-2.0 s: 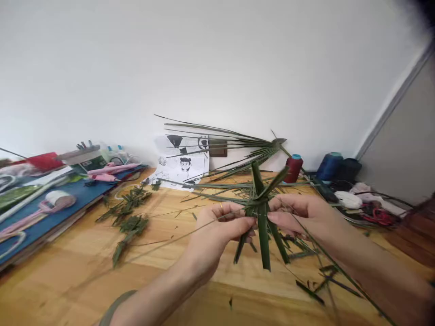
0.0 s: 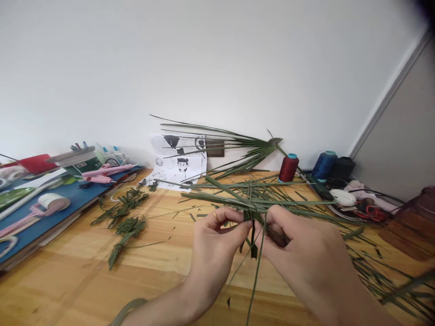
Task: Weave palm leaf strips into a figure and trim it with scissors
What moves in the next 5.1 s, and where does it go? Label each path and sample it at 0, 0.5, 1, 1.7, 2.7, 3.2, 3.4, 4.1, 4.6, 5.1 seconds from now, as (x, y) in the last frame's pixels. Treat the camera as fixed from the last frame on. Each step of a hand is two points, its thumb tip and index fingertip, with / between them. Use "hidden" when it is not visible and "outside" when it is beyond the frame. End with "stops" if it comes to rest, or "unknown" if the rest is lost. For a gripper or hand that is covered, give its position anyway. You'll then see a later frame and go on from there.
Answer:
woven green palm leaf figure: (252, 213) (252, 204) (253, 205) (253, 204) (255, 207) stops
left hand: (253, 221)/(247, 222) (246, 211)/(248, 213) (248, 213)/(252, 215) (247, 213)/(246, 215) (253, 219)/(245, 221) (252, 218)/(247, 216) (250, 217)/(244, 214) (251, 216)/(245, 214) (252, 218)/(247, 216) (249, 219)/(248, 218)
right hand: (261, 224)/(281, 243) (266, 212)/(266, 222) (259, 214)/(261, 223) (267, 213)/(270, 224) (263, 214)/(271, 228) (259, 214)/(272, 227) (258, 215)/(273, 227) (260, 217)/(261, 223) (262, 218)/(265, 225) (259, 216)/(264, 226)

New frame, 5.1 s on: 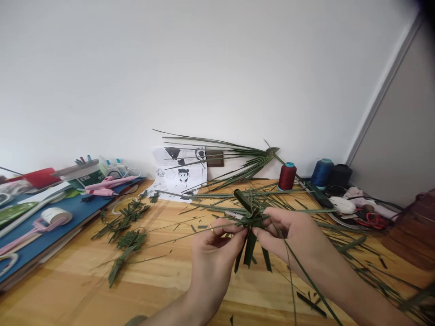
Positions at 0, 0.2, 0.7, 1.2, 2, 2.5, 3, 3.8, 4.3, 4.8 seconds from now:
woven green palm leaf figure: (253, 220) (253, 219) (251, 217) (243, 214) (241, 213) (241, 218) (240, 219) (237, 218) (237, 217) (240, 219)
left hand: (247, 231)/(246, 230) (246, 229)/(246, 228) (246, 223)/(244, 223) (241, 220)/(240, 222) (241, 219)/(239, 227) (248, 224)/(250, 234) (246, 223)/(245, 232) (248, 223)/(249, 225) (248, 223)/(250, 220) (251, 228)/(254, 222)
right hand: (257, 227)/(262, 238) (255, 226)/(259, 237) (254, 227)/(253, 231) (262, 226)/(265, 235) (264, 226)/(266, 237) (262, 227)/(265, 240) (265, 221)/(269, 235) (261, 216)/(266, 226) (254, 216)/(256, 228) (256, 219)/(256, 229)

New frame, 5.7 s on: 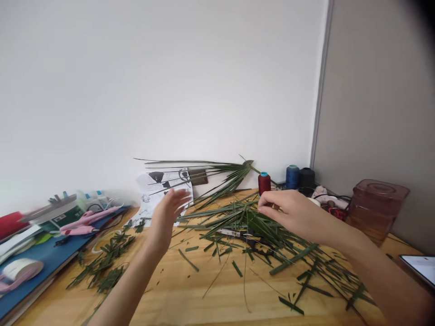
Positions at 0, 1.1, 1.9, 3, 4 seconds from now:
woven green palm leaf figure: (248, 213) (236, 236) (229, 240) (224, 230) (239, 217)
left hand: (178, 194)/(188, 195) (243, 239)/(240, 235) (236, 239)/(234, 244) (227, 234)/(227, 235) (217, 261)/(222, 264)
right hand: (261, 208)/(264, 216) (247, 240)/(245, 245) (242, 244)/(233, 244) (257, 206)/(254, 201) (246, 229)/(247, 228)

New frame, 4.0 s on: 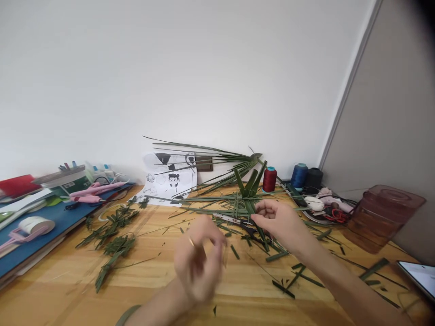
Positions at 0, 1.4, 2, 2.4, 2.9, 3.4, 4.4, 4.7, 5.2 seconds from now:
woven green palm leaf figure: (246, 204) (234, 216) (230, 215) (222, 209) (214, 206) (232, 211) (233, 214) stops
left hand: (225, 238)/(231, 241) (238, 219)/(238, 226) (233, 219)/(235, 220) (225, 214)/(226, 215) (216, 212)/(215, 213) (241, 224)/(238, 222) (246, 229)/(239, 227) stops
right hand: (252, 215)/(253, 215) (241, 230)/(243, 236) (242, 236)/(240, 231) (241, 223)/(240, 219) (256, 223)/(243, 215) (262, 220)/(259, 221) (253, 225)/(252, 230) (254, 226)/(255, 234) (255, 227)/(256, 237)

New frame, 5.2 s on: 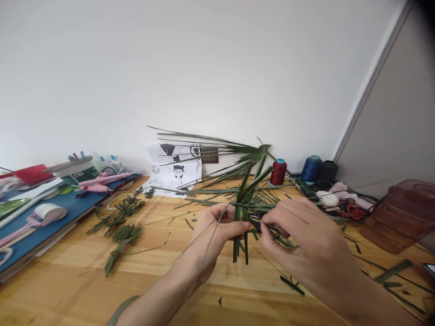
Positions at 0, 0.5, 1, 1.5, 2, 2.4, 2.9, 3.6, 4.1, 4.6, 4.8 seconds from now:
left hand: (256, 223)/(248, 221) (256, 225)/(250, 224) (257, 223)/(250, 224) (255, 219)/(248, 216) (255, 222)/(248, 218) (247, 213)/(249, 219) (249, 216)/(251, 223) (244, 214)/(254, 222) (248, 220)/(246, 217) (246, 215)/(245, 217) (245, 211)/(243, 220)
right hand: (266, 222)/(267, 233) (266, 224)/(266, 235) (266, 222)/(266, 233) (266, 216)/(264, 223) (263, 216)/(261, 222) (263, 216)/(258, 221) (262, 216)/(258, 220) (265, 217)/(262, 221) stops

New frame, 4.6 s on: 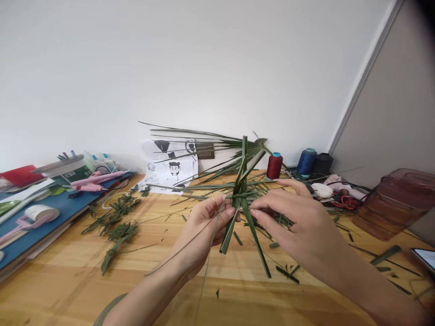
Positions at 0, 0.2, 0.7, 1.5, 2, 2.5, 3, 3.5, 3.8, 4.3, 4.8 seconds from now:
woven green palm leaf figure: (239, 197) (240, 197) (239, 200) (240, 200) (236, 199) (235, 200) (234, 200) (223, 199) (232, 203) (235, 201) (235, 201)
left hand: (240, 208)/(240, 211) (239, 205)/(238, 214) (236, 207)/(236, 219) (241, 209)/(239, 216) (241, 210)/(239, 217) (241, 210)/(240, 214) (243, 211)/(235, 218) (232, 202)/(223, 214) (237, 207)/(230, 222) (244, 214)/(244, 210) (249, 215)/(248, 216)
right hand: (258, 211)/(253, 217) (258, 211)/(254, 216) (257, 211)/(250, 219) (256, 210)/(251, 217) (253, 213)/(249, 216) (255, 212)/(252, 215) (255, 209)/(252, 212) (245, 228)/(248, 227) (245, 226)/(253, 232) (251, 217)/(252, 228) (254, 215)/(258, 229)

